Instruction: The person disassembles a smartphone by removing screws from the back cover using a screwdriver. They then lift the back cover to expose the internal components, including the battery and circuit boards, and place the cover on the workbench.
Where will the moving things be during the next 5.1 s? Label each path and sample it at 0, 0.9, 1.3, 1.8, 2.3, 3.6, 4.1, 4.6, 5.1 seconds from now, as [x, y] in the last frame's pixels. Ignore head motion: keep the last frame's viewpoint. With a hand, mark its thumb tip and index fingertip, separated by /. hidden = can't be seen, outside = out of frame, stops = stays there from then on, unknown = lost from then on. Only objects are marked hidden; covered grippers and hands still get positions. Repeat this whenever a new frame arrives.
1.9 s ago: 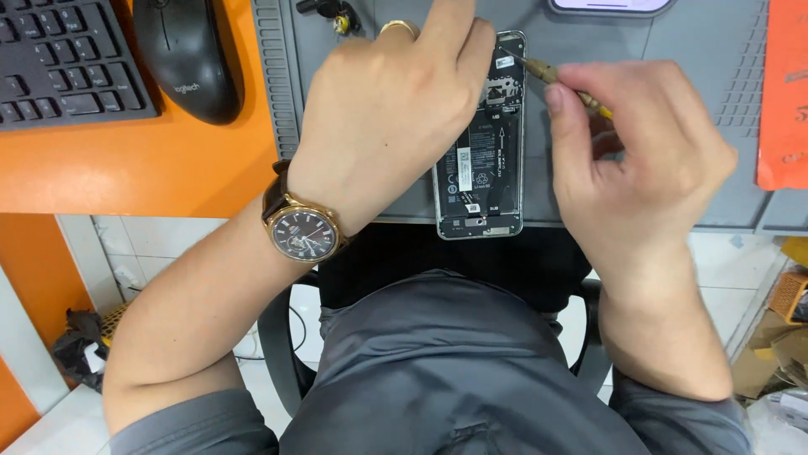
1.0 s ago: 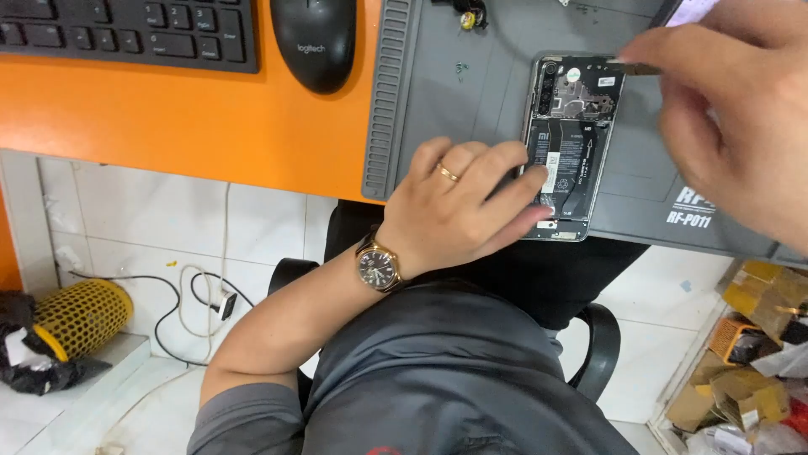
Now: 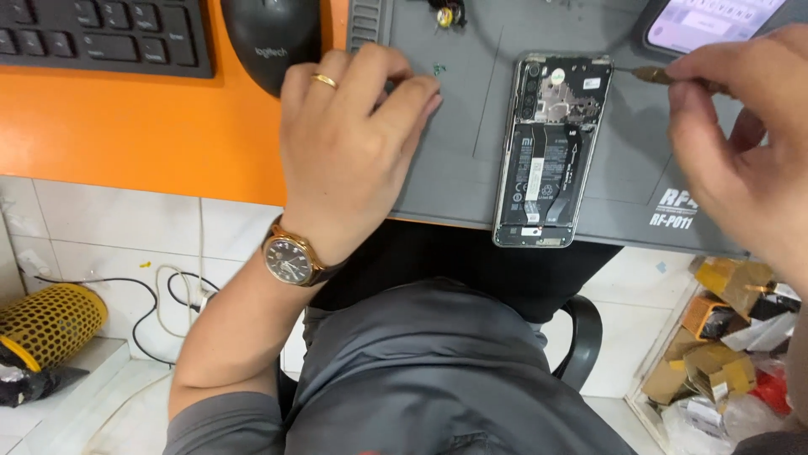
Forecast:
yellow and brass precision screwdriver: [701, 83] [653, 70] [661, 68] [671, 66] [695, 110] [628, 109] [629, 109] [625, 103] [620, 100]
left hand: [430, 84]/[420, 89] [488, 155]/[493, 132] [508, 191]/[514, 164] [535, 141]/[537, 123] [567, 60]/[581, 80] [390, 58]/[388, 76] [355, 81]/[386, 40] [385, 109]/[411, 64] [475, 174]/[507, 153]
right hand: [691, 86]/[677, 79] [682, 87]/[682, 65] [680, 90]/[669, 68] [657, 89]/[655, 40] [695, 100]/[680, 98] [639, 106]/[640, 110] [645, 111]/[636, 108] [651, 98]/[634, 92] [644, 89]/[660, 103]

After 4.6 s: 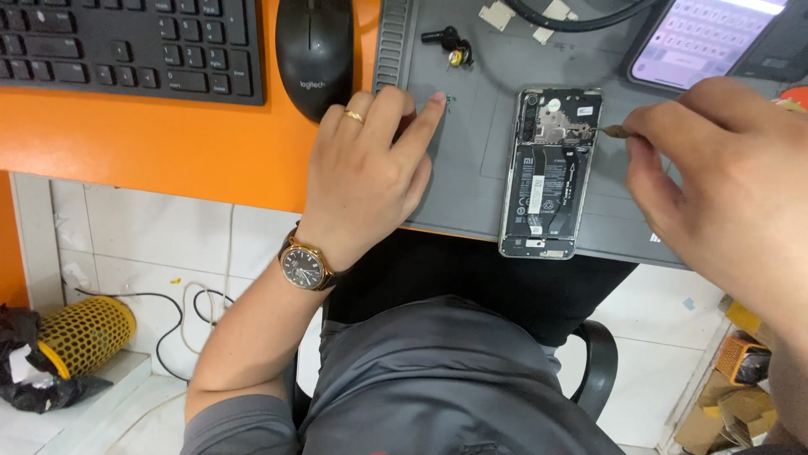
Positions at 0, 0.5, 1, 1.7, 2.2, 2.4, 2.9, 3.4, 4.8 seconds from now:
yellow and brass precision screwdriver: [622, 131] [618, 129] hidden hidden hidden hidden [647, 142] [702, 187] hidden
left hand: [413, 135]/[436, 99] [490, 192]/[518, 173] [504, 200]/[531, 174] [517, 211]/[540, 178] [524, 214]/[545, 182] [523, 207]/[549, 179] [541, 169]/[556, 140] [593, 144]/[593, 129] [414, 115]/[414, 86]
right hand: [645, 128]/[629, 122] [639, 120]/[653, 132] [681, 153]/[660, 154] [662, 163]/[643, 124] [674, 165]/[651, 125] [681, 161]/[657, 132] [664, 147]/[665, 133] [683, 169]/[685, 172] [660, 162]/[638, 145]

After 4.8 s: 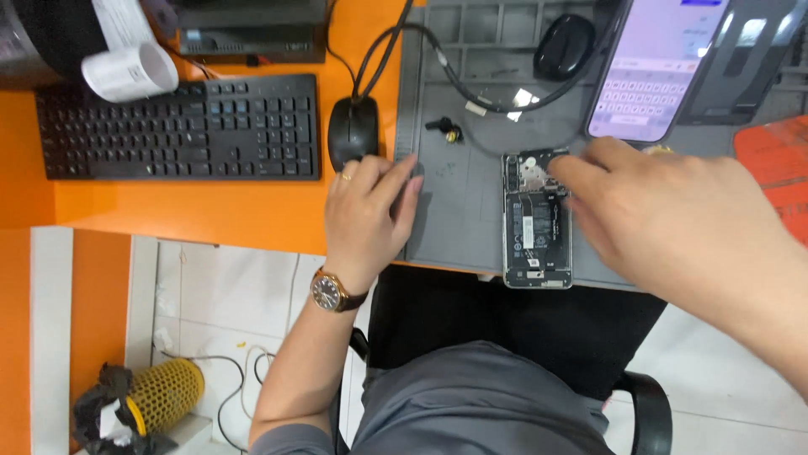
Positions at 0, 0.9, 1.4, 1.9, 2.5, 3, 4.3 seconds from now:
yellow and brass precision screwdriver: hidden [611, 188] [666, 219] [628, 234] [553, 265] [559, 252] [564, 243]
left hand: [416, 179]/[414, 159] [544, 189]/[542, 165] [548, 169]/[554, 187] [565, 166]/[556, 189] [562, 165]/[557, 181] [557, 168]/[550, 182] [559, 171]/[550, 174]
right hand: [606, 197]/[586, 185] [639, 191]/[612, 196] [657, 213]/[654, 215] [629, 232]/[629, 234] [557, 266]/[552, 264] [550, 250]/[544, 248] [547, 247]/[536, 238]

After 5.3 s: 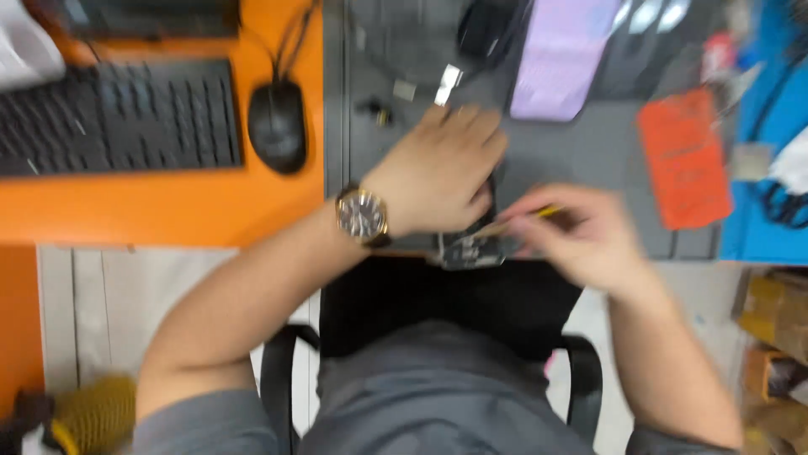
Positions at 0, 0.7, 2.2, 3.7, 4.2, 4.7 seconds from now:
yellow and brass precision screwdriver: [524, 219] [519, 162] [491, 160] hidden hidden hidden
left hand: [488, 191]/[487, 157] [500, 207]/[485, 145] [498, 207]/[482, 142] [377, 120]/[391, 124] [395, 144]/[408, 132] [414, 203]/[412, 206]
right hand: [514, 222]/[508, 215] [518, 165]/[526, 158] [520, 157]/[503, 157] unknown

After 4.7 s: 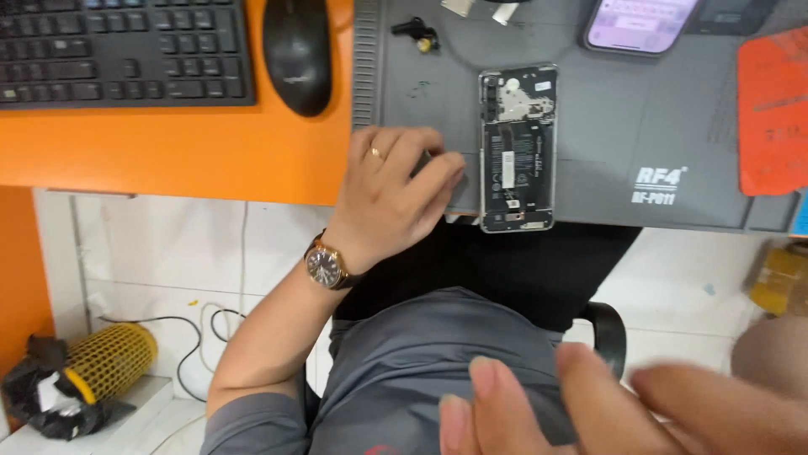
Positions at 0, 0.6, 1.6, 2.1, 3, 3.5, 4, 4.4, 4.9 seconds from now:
yellow and brass precision screwdriver: hidden hidden hidden outside [685, 140] [602, 108] [589, 116] hidden hidden
left hand: [453, 163]/[451, 167] [511, 228]/[500, 158] [519, 226]/[517, 156] [526, 216]/[523, 156] [501, 218]/[496, 155] [512, 219]/[494, 156] [511, 219]/[499, 154] [501, 220]/[501, 157] [496, 234]/[506, 171]
right hand: [495, 415]/[472, 394] [537, 91]/[561, 95] unknown

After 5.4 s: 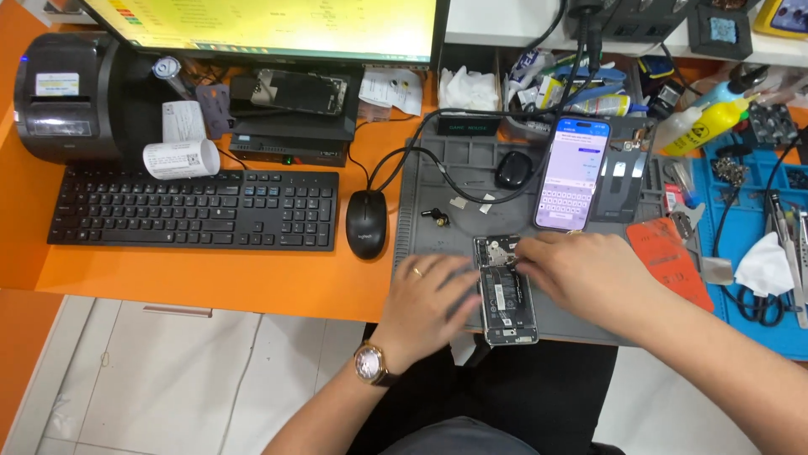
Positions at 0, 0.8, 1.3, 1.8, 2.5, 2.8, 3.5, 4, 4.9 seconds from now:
black and silver motherboard cover: [497, 252] [497, 252] [497, 252] [497, 252] [497, 252] [507, 251] [509, 247] [505, 233] [442, 245]
left hand: [477, 298]/[481, 275] [445, 243]/[443, 243] [442, 238]/[440, 232] [461, 265]/[455, 247] [511, 307]/[484, 244] [510, 308]/[480, 242] [508, 320]/[475, 241] [497, 298]/[488, 286] [494, 308]/[485, 303]
right hand: [530, 268]/[522, 260] [666, 259]/[659, 259] unknown

